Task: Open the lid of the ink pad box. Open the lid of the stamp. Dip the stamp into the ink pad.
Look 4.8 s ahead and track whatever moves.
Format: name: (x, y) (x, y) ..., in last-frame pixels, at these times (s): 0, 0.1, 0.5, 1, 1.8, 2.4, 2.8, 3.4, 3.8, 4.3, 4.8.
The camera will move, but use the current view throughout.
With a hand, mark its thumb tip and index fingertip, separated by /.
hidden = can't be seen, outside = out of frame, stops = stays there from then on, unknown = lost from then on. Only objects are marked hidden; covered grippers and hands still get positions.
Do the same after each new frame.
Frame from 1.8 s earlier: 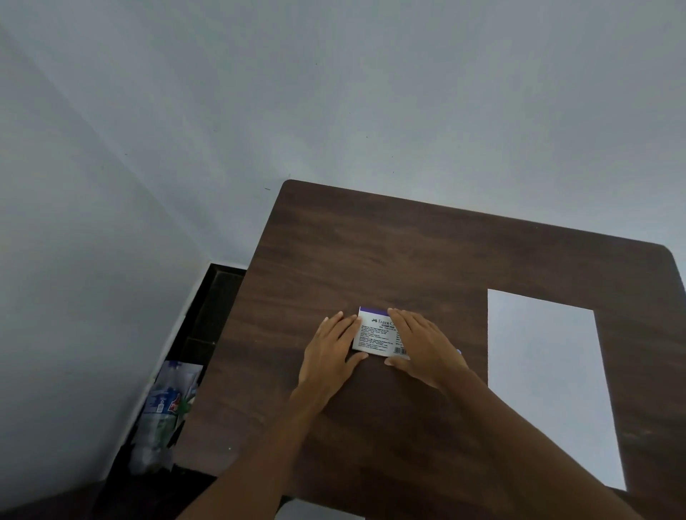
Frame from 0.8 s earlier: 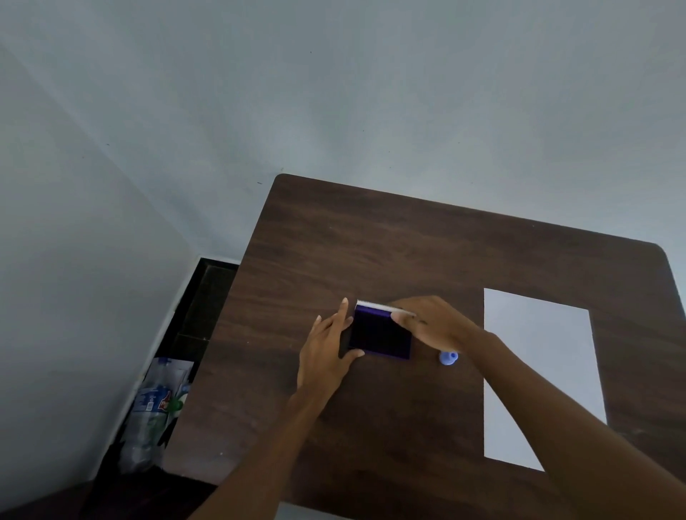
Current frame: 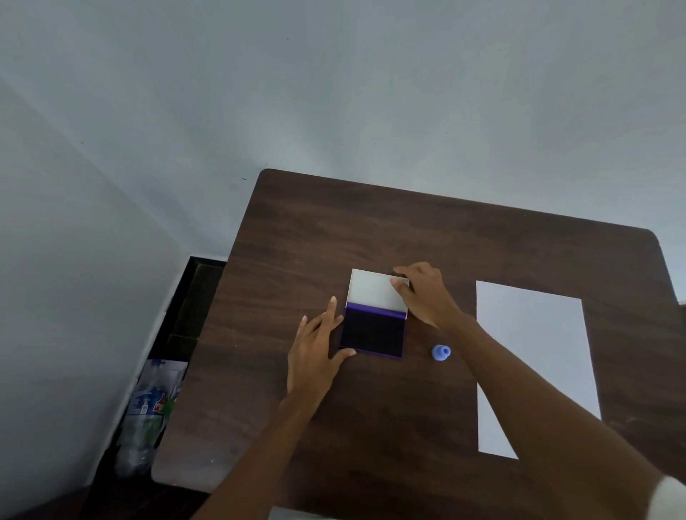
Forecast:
small blue round stamp: (442, 352) (442, 352) (442, 352) (460, 357) (480, 358) (493, 365) (489, 362) (401, 333) (373, 331) stops
small blue round stamp cap: (439, 354) (439, 354) (439, 354) (448, 356) (451, 362) (446, 364) stops
left hand: (355, 348)/(329, 296) (357, 352)/(331, 299) (412, 371)/(404, 339) (444, 363)/(434, 350) (458, 367)/(448, 351) (444, 368)/(431, 357) (447, 372)/(437, 356) (373, 349)/(338, 310) (372, 355)/(342, 307) stops
right hand: (396, 280)/(395, 273) (406, 281)/(405, 275) (435, 361)/(439, 342) (462, 358)/(462, 348) (480, 359)/(478, 351) (495, 368)/(490, 358) (491, 365)/(487, 355) (399, 330)/(400, 324) (373, 343)/(371, 328) (379, 349)/(373, 331) (375, 345)/(371, 328)

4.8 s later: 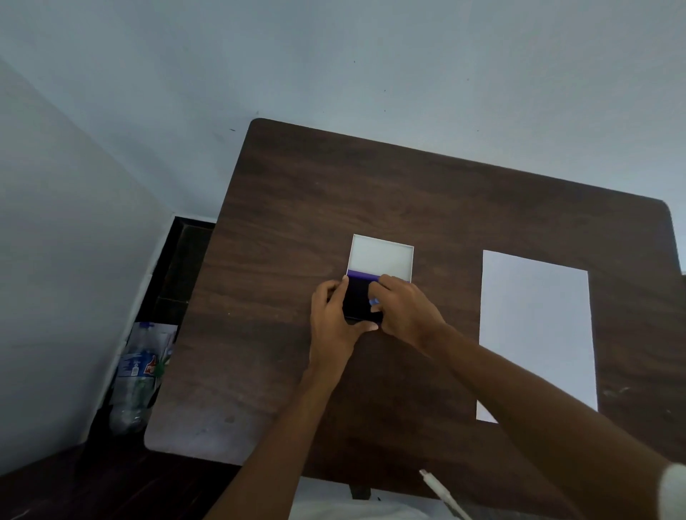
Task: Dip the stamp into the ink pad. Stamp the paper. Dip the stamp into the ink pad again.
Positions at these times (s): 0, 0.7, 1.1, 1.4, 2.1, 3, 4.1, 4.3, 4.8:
small blue round stamp: (374, 302) (413, 290) (520, 295) (570, 286) (513, 261) (494, 261) (577, 280) (578, 293) (510, 293)
left hand: (375, 323)/(346, 279) (374, 333)/(342, 283) (419, 322)/(414, 299) (501, 323)/(488, 298) (495, 296)/(483, 266) (495, 297)/(481, 273) (497, 300)/(482, 279) (472, 336)/(463, 314) (393, 325)/(339, 276)
right hand: (377, 315)/(373, 298) (411, 288)/(412, 281) (530, 305)/(518, 290) (582, 290)/(563, 279) (512, 260)/(517, 258) (496, 274)/(496, 260) (590, 280)/(566, 275) (589, 296)/(566, 287) (518, 298)/(512, 287)

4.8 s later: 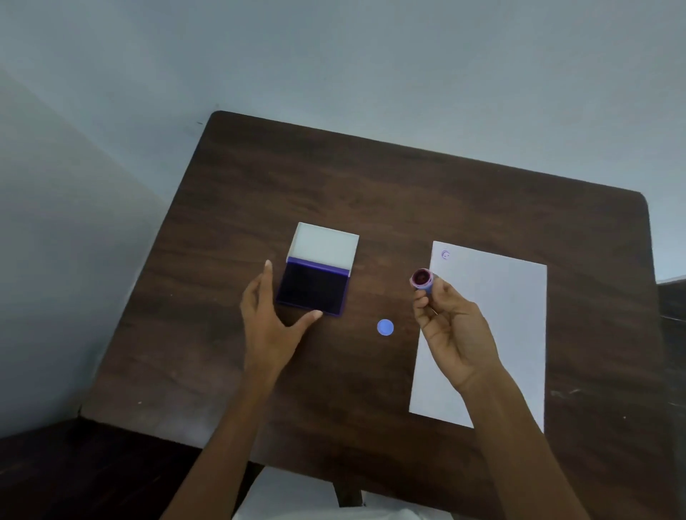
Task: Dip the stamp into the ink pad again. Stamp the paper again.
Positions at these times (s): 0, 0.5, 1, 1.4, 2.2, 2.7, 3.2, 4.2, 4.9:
small blue round stamp: (422, 280) (320, 286) (315, 287) (322, 280) (464, 251) (448, 249) (447, 250) (442, 255) (528, 242)
left hand: (320, 312)/(265, 261) (327, 312)/(280, 267) (316, 300)/(284, 272) (324, 309)/(282, 268) (443, 293)/(429, 257) stops
right hand: (431, 284)/(424, 273) (318, 298)/(321, 280) (312, 302)/(314, 286) (316, 286)/(321, 275) (462, 248)/(467, 245) (448, 254)/(453, 242) (445, 255)/(450, 245) (457, 269)/(449, 253) (522, 241)/(519, 239)

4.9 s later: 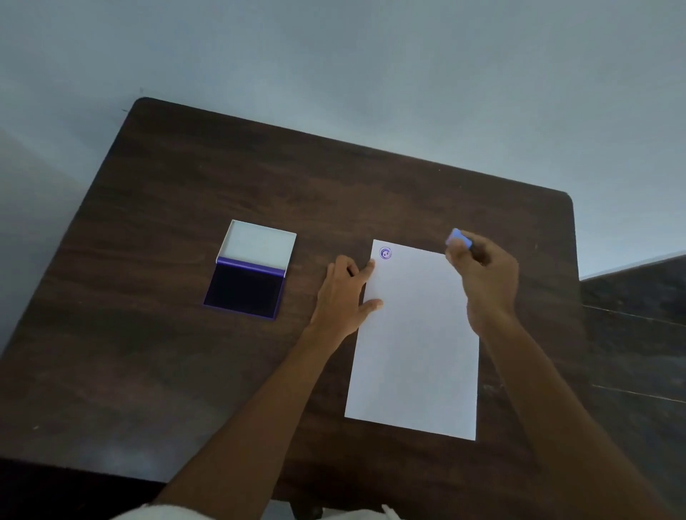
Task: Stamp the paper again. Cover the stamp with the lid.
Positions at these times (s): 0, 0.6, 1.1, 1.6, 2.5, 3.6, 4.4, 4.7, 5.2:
small blue round stamp: (459, 239) (443, 317) (353, 347) (342, 337) (324, 324) (315, 324) (329, 299) (326, 300) hidden
small blue round stamp cap: (323, 328) (323, 328) (323, 328) (323, 328) (311, 322) (311, 324) (326, 301) (324, 302) hidden
left hand: (380, 296)/(369, 257) (312, 369)/(304, 342) (331, 339)/(312, 306) (319, 339)/(311, 324) (318, 332)/(318, 305) (308, 326)/(307, 316) (304, 301)/(311, 302) (285, 335)/(295, 331) (190, 246)/(196, 236)
right hand: (453, 238)/(451, 236) (448, 321)/(436, 307) (365, 347)/(354, 341) (350, 337)/(349, 332) (323, 328)/(334, 317) (315, 331)/(320, 319) (324, 310)/(332, 299) (319, 307)/(333, 296) (291, 250)/(292, 247)

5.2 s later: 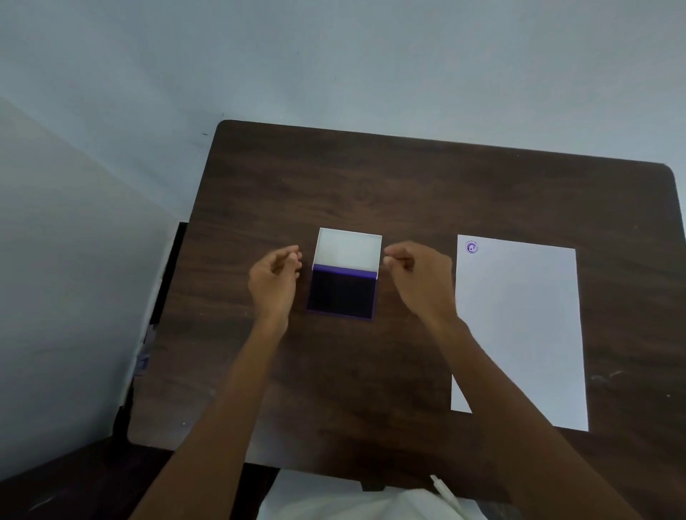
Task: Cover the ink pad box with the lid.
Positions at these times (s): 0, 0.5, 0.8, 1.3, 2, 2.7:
purple ink pad box with white hinged lid: (345, 271) (344, 269) (345, 270) (341, 285) (341, 294) (339, 292)
left hand: (292, 257)/(295, 248) (309, 255)/(308, 246) (311, 263)/(305, 247) (297, 274)/(301, 262) (300, 307)/(299, 280) (353, 343)/(347, 305)
right hand: (390, 255)/(388, 251) (371, 254)/(384, 244) (379, 251)/(390, 240) (379, 279)/(378, 266) (370, 324)/(370, 298) (407, 344)/(427, 312)

